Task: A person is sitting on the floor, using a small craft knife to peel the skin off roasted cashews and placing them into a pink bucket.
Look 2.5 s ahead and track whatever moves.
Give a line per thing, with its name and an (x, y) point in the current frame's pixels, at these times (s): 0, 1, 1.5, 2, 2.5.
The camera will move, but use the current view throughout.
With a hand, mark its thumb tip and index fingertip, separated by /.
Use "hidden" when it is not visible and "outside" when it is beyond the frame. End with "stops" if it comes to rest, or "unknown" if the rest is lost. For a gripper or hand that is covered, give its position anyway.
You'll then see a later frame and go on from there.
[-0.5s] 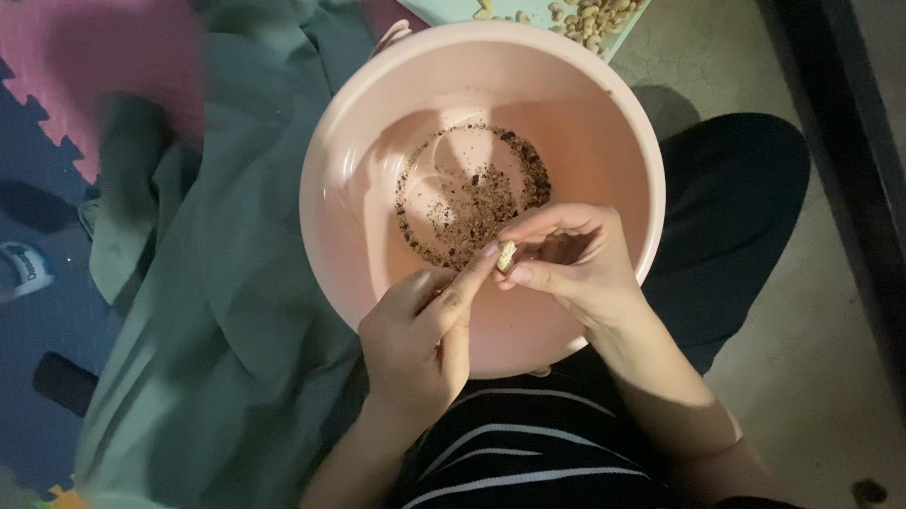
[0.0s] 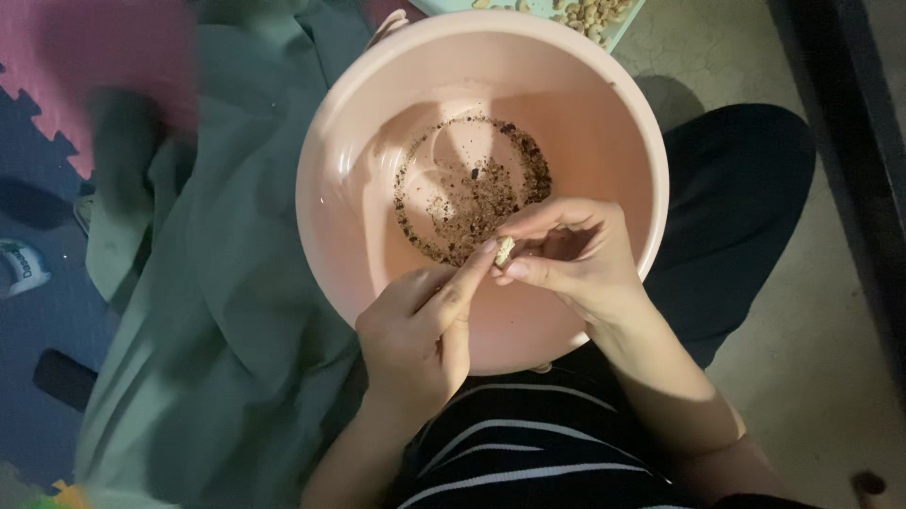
right hand: (508, 277)/(505, 235) (503, 279)/(497, 238) (506, 267)/(492, 233) (513, 253)/(501, 226) (519, 252)/(501, 227)

